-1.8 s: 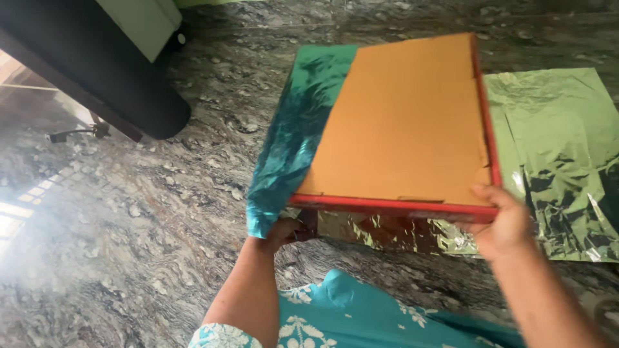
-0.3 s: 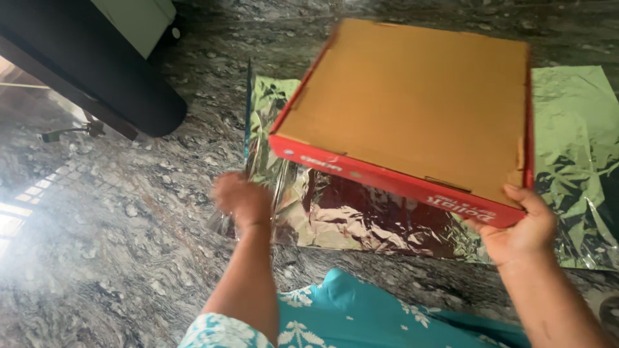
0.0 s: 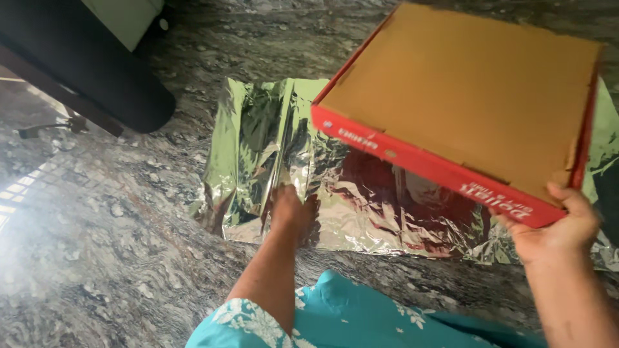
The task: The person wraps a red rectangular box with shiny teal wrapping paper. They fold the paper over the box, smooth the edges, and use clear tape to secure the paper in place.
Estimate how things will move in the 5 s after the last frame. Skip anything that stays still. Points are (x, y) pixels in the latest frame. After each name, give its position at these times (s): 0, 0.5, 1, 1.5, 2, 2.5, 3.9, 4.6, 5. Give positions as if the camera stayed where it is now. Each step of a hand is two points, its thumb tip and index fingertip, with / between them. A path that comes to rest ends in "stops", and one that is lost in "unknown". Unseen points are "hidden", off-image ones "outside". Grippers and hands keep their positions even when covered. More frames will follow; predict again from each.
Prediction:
red and brown cardboard box: (464, 111) (502, 96) (499, 102) (482, 105) (446, 117) (387, 134) (391, 145) (390, 144) (406, 144)
teal and silver wrapping sheet: (266, 159) (249, 162) (249, 162) (249, 162) (249, 162) (249, 162) (249, 168) (284, 139) (335, 158)
teal and silver wrapping sheet: (435, 213) (423, 192) (416, 194) (419, 204) (418, 224) (522, 167) stops
left hand: (315, 197)/(293, 188) (306, 198)/(297, 195) (269, 197)/(258, 198) (315, 215)/(292, 184) (319, 213)/(293, 182) (313, 213)/(289, 190) (215, 228)/(181, 244) (287, 179)/(288, 173) (365, 220)/(366, 214)
right hand: (556, 187)/(547, 164) (580, 176)/(567, 157) (580, 180)/(565, 159) (562, 184)/(561, 160) (545, 190)/(531, 169) (485, 195)/(473, 181) (476, 199)/(473, 195) (460, 198)/(469, 198) (454, 201)/(466, 197)

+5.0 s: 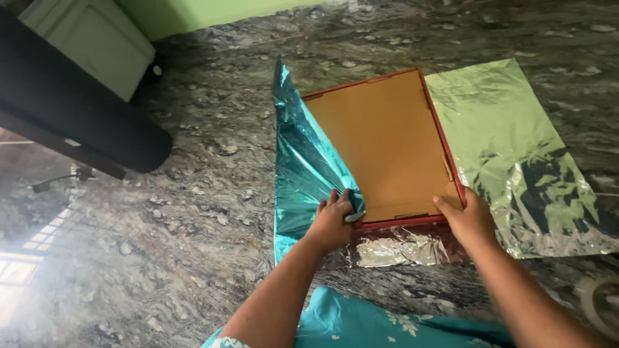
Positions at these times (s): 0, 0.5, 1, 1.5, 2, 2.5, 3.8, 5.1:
teal and silver wrapping sheet: (308, 169) (315, 166) (314, 165) (320, 166) (322, 161) (322, 166) (240, 166) (246, 179)
teal and silver wrapping sheet: (503, 159) (503, 159) (502, 158) (475, 112) (425, 158) (415, 144) (522, 180) (469, 153)
left hand: (353, 225)/(353, 219) (375, 262)/(370, 204) (372, 255)/(370, 203) (378, 255)/(369, 197) (376, 251)/(379, 195) (375, 255)/(386, 209) (194, 225)/(182, 221) (296, 211)/(286, 203)
right hand: (436, 198)/(449, 193) (539, 203)/(557, 215) (559, 219)/(611, 235) (436, 179)/(433, 177) (384, 238)/(378, 233) (453, 191)/(462, 176) (605, 216)/(596, 215) (460, 190)/(454, 200)

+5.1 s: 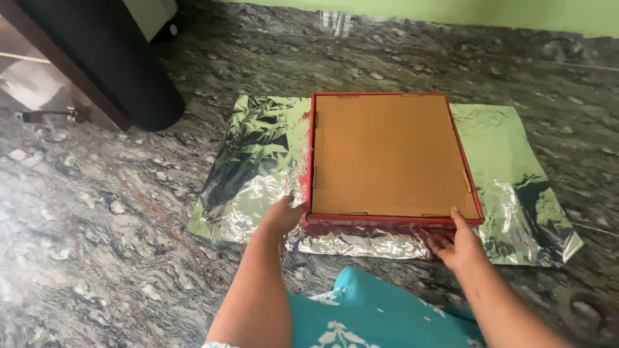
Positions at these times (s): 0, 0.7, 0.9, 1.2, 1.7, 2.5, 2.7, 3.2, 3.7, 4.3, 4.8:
red and brown cardboard box: (389, 157) (377, 156) (388, 152) (414, 152) (451, 158) (457, 156) (457, 156) (460, 154) (463, 149) (463, 146) (459, 151)
teal and silver wrapping sheet: (503, 184) (503, 184) (503, 184) (503, 184) (503, 184) (355, 179) (355, 181) (356, 177) (357, 178) (367, 193) (326, 164)
left hand: (305, 207)/(291, 198) (307, 203)/(288, 206) (318, 203)/(298, 206) (361, 225)/(340, 218) (328, 237)/(318, 200) (330, 212)/(309, 173) (322, 209)/(296, 177) (314, 207)/(285, 181) (312, 174)/(304, 170) (342, 165)/(333, 155) (267, 159)/(254, 149)
right hand: (455, 209)/(445, 219) (447, 217)/(448, 218) (452, 211)/(443, 209) (426, 211)/(417, 210) (516, 204)/(509, 182) (516, 201)/(504, 182) (516, 201)/(505, 179) (518, 202)/(512, 175) (514, 196)/(512, 171) (514, 192)/(511, 166) (510, 193)/(509, 170)

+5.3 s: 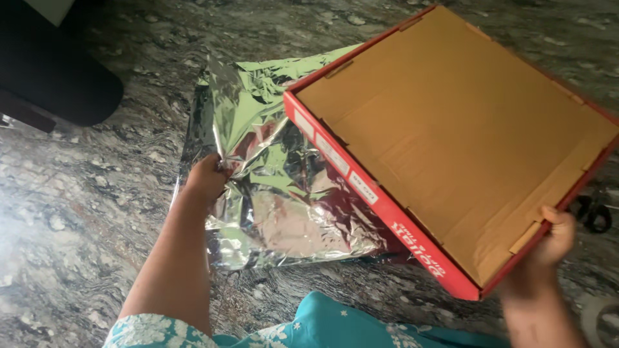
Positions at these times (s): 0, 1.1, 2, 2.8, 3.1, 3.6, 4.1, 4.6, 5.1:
red and brown cardboard box: (455, 145) (529, 98) (405, 148) (437, 141) (454, 128) (475, 130) (450, 162) (383, 162) (357, 139)
teal and silver wrapping sheet: (295, 179) (374, 159) (559, 215) (338, 170) outside stops
left hand: (231, 172)/(223, 163) (390, 227)/(379, 181) (406, 232)/(404, 185) (397, 233)/(397, 188) (385, 233)/(386, 190) (297, 199)/(276, 181) (259, 168)/(277, 187) (295, 217)/(300, 204) (297, 212)/(306, 203)
right hand: (543, 206)/(525, 165) (609, 194)/(601, 150) (473, 217)/(460, 199) (480, 212)/(474, 198) (501, 205)/(495, 185) (529, 206)/(523, 178) (590, 226)/(551, 187) (512, 242)/(494, 204) (479, 227)/(467, 211)

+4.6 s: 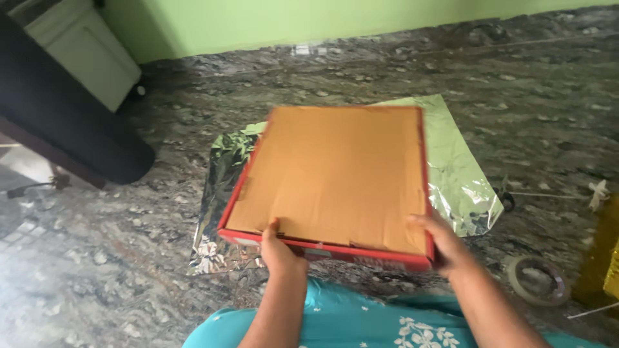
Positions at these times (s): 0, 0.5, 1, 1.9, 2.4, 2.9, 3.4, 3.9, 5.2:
red and brown cardboard box: (337, 182) (321, 170) (324, 180) stops
teal and silver wrapping sheet: (450, 169) (450, 169) (450, 169) (450, 169) (429, 165) (385, 170) (381, 171) (364, 172) (354, 159)
left hand: (275, 220)/(279, 213) (279, 222)/(286, 217) (288, 225)/(296, 224) (293, 235)/(285, 249) (321, 234)/(284, 218) (347, 240)/(341, 207) (350, 243)/(347, 218) (366, 242)/(350, 222) (355, 246)/(346, 237)
right hand: (415, 217)/(408, 199) (407, 219)/(401, 211) (410, 215)/(406, 206) (416, 217)/(421, 216) (474, 204)/(490, 204) (367, 235)/(362, 226) (364, 238)/(359, 233) (365, 134)/(392, 118) (450, 225)/(457, 227)

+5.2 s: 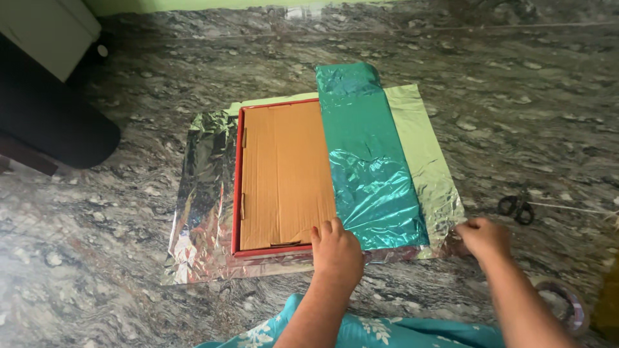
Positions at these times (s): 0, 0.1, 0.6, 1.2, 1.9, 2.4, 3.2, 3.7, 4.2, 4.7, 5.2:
teal and silver wrapping sheet: (201, 193) (202, 196) (203, 194) (205, 196) (203, 195) (202, 198) (192, 194) (192, 194) (205, 184) (198, 186) (243, 194)
left hand: (355, 252)/(345, 241) (353, 251)/(345, 242) (351, 252)/(341, 237) (350, 255)/(344, 244) (380, 280)/(386, 239) (381, 282)/(386, 241) (359, 265)/(353, 225) (209, 219)/(207, 222) (218, 244)/(213, 246) (198, 216)/(188, 214) (287, 243)/(283, 229)
right hand: (455, 225)/(462, 226) (457, 220)/(470, 221) (431, 210)/(429, 206) (390, 228)/(399, 208) (436, 211)/(434, 198) (400, 250)/(403, 215) (415, 240)/(412, 223) (406, 255)/(407, 228) (408, 249)/(410, 230) (406, 249)/(407, 230) (401, 255)/(403, 234)

